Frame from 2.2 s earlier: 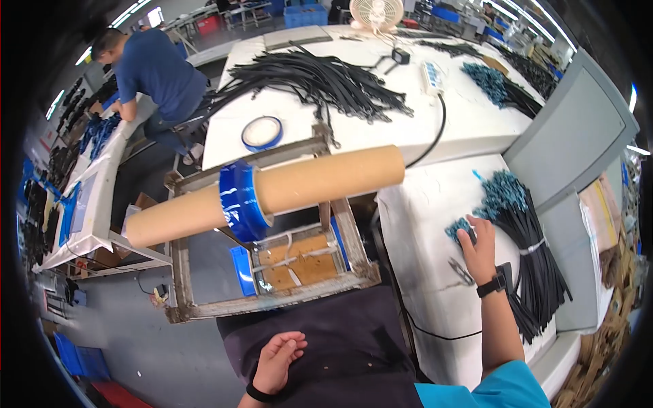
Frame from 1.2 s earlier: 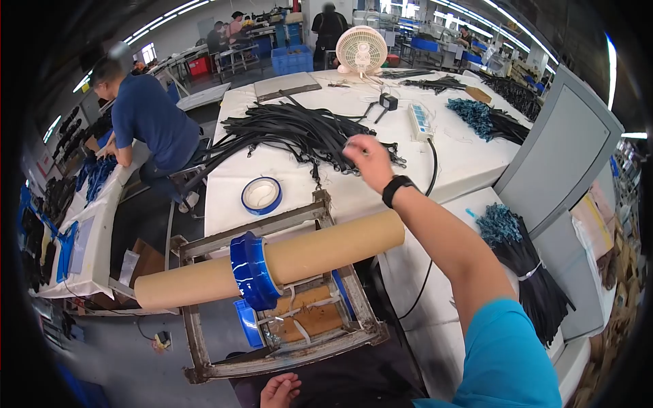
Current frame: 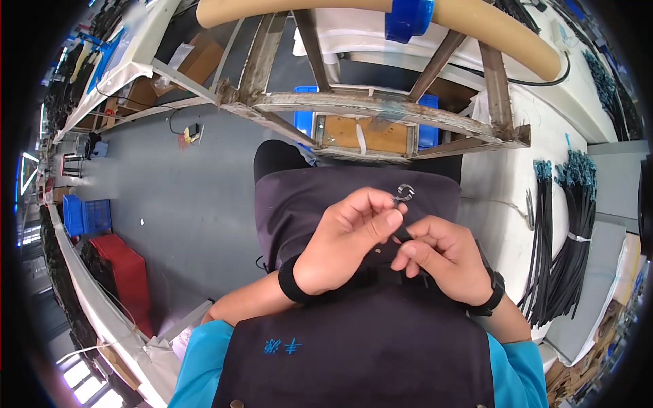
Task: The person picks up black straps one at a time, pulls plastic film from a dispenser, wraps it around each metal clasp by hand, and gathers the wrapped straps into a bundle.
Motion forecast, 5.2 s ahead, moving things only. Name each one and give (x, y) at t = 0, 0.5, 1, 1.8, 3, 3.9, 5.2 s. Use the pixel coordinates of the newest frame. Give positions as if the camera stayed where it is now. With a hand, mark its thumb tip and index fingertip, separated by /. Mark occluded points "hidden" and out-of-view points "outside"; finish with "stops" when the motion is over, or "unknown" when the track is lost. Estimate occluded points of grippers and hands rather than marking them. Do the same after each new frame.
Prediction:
black strap with metal clasp: (405, 235) (413, 236) (423, 211) (402, 213) (393, 217) (392, 230) (408, 207)
left hand: (390, 217)/(395, 208) (386, 229)/(377, 223) (373, 190)/(369, 162) (368, 163)/(345, 131) (368, 229)/(372, 224) (374, 234)/(380, 228) (392, 197)/(391, 196)
right hand: (410, 246)/(404, 245) (396, 247)/(405, 218) (407, 221)/(414, 198) (386, 223)/(391, 200) (387, 224)/(387, 204) (386, 211)/(386, 216) (402, 202)/(411, 210)

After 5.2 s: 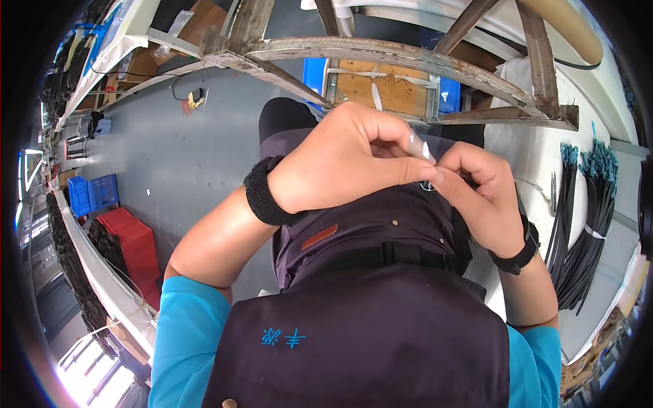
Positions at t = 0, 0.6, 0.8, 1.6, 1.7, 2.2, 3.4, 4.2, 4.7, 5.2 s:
black strap with metal clasp: (441, 184) (446, 189) (446, 180) (443, 180) (438, 188) (453, 184) (447, 215) (431, 231) (425, 237) (462, 281)
metal thread snips: (553, 194) (553, 194) (553, 194) (553, 194) (553, 194) (553, 194) (553, 194) (438, 195) (436, 189) (558, 187)
strip of clear blue plastic film: (422, 146) (432, 138) (425, 137) (430, 136) (420, 146) (428, 124) (400, 146) (398, 156) hidden hidden
left hand: (422, 170)/(421, 168) (426, 154)/(425, 157) (421, 162)/(422, 159) (417, 157)/(422, 151) (415, 164)/(418, 156) (414, 141)/(421, 143) (395, 166)/(390, 175) (392, 197)/(382, 196) (385, 201)/(377, 200) (394, 195)/(393, 197)
right hand: (434, 176)/(443, 187) (432, 198)/(439, 176) (437, 180)/(445, 182) (434, 181)/(447, 191) (433, 177)/(447, 193) (428, 194)/(441, 168) (501, 197)/(507, 185) (450, 183)/(425, 190) (448, 170)/(435, 191) (556, 186)/(567, 181)

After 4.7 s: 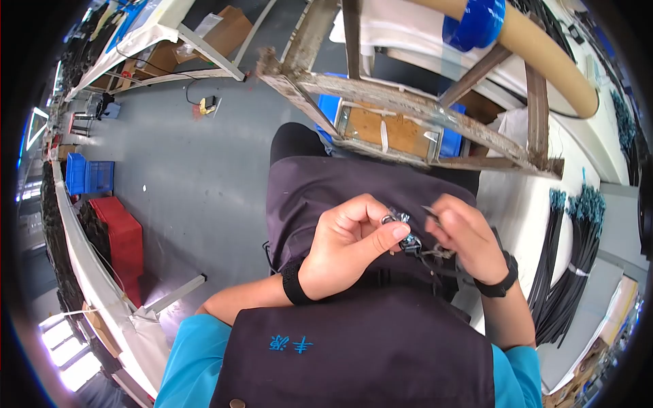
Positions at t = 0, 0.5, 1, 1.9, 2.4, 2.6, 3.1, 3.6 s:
black strap with metal clasp: (428, 261) (456, 300) (442, 261) (442, 333) (445, 302) (458, 291) hidden (562, 255)
metal thread snips: (439, 224) (542, 227) (540, 233) stops
left hand: (399, 230)/(392, 228) (408, 226)/(406, 227) (419, 229)/(420, 226) (413, 310)/(423, 294) (419, 281)/(432, 260) (434, 267)/(445, 252) (416, 206)/(422, 195) (384, 201)/(391, 193)
right hand: (451, 209)/(437, 226) (542, 228)/(552, 223) (423, 264)/(440, 242) (436, 306)/(420, 304) (416, 301)/(434, 269) (437, 289)/(457, 267) unknown

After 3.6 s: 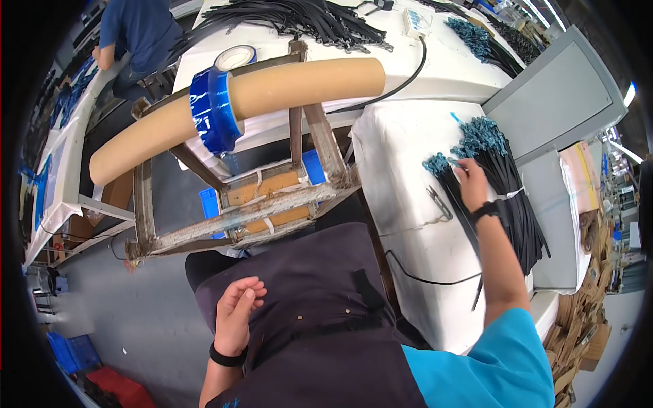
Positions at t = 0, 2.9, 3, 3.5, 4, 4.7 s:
small bundle of black straps with blue-wrapped clasps: (462, 212) (459, 196) (459, 196) (476, 202) (453, 253) (352, 284)
right hand: (459, 169)/(461, 164) (444, 182)/(453, 172) (445, 181)/(453, 173) (455, 178)/(459, 176) (449, 257)/(433, 247) (345, 318)/(336, 304)

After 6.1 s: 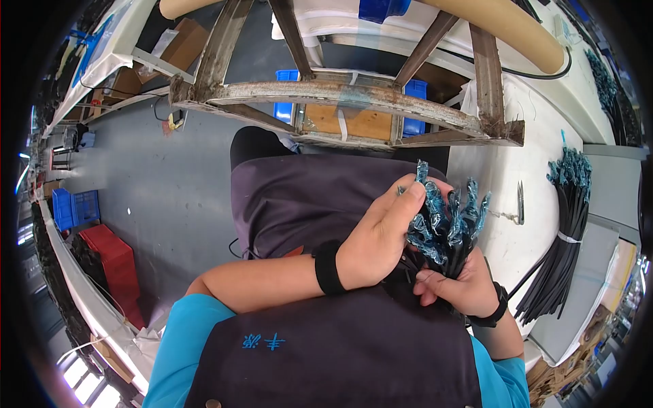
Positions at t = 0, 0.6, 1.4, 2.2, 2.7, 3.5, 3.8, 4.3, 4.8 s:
small bundle of black straps with blue-wrapped clasps: (445, 250) (457, 251) (455, 246) (437, 247) (435, 251) (590, 291) (552, 226) (533, 207) (531, 206)
left hand: (417, 182)/(443, 191) (418, 180)/(444, 191) (427, 198)/(449, 176) (456, 264)/(455, 182) (452, 245)/(457, 193) (421, 203)/(430, 193) (415, 205)/(425, 199) (409, 196)/(419, 193) (398, 192)/(408, 191)
right hand: (423, 279)/(416, 267) (443, 256)/(434, 234) (431, 270)/(428, 250) (409, 288)/(408, 278) (422, 290)/(412, 270) (598, 258)/(599, 259) (544, 193)/(550, 196) (527, 177)/(541, 185) (529, 181)/(550, 181)

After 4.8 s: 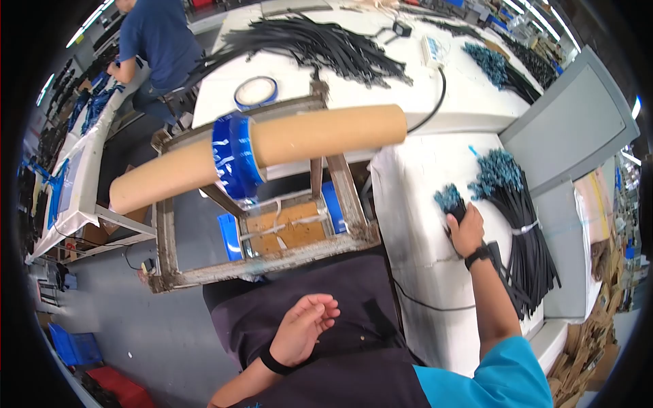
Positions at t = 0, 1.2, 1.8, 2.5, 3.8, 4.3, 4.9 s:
black strap with metal clasp: hidden (351, 51) outside (265, 375) (286, 362) (293, 365) (304, 335)
left hand: (319, 305)/(327, 300) (272, 291)/(279, 285) (266, 307)/(275, 300) (247, 376)/(260, 362) (240, 359)/(240, 352) (265, 365)/(263, 362) (251, 291)/(237, 274)
right hand: (451, 219)/(471, 204) (368, 67)/(363, 67) unknown

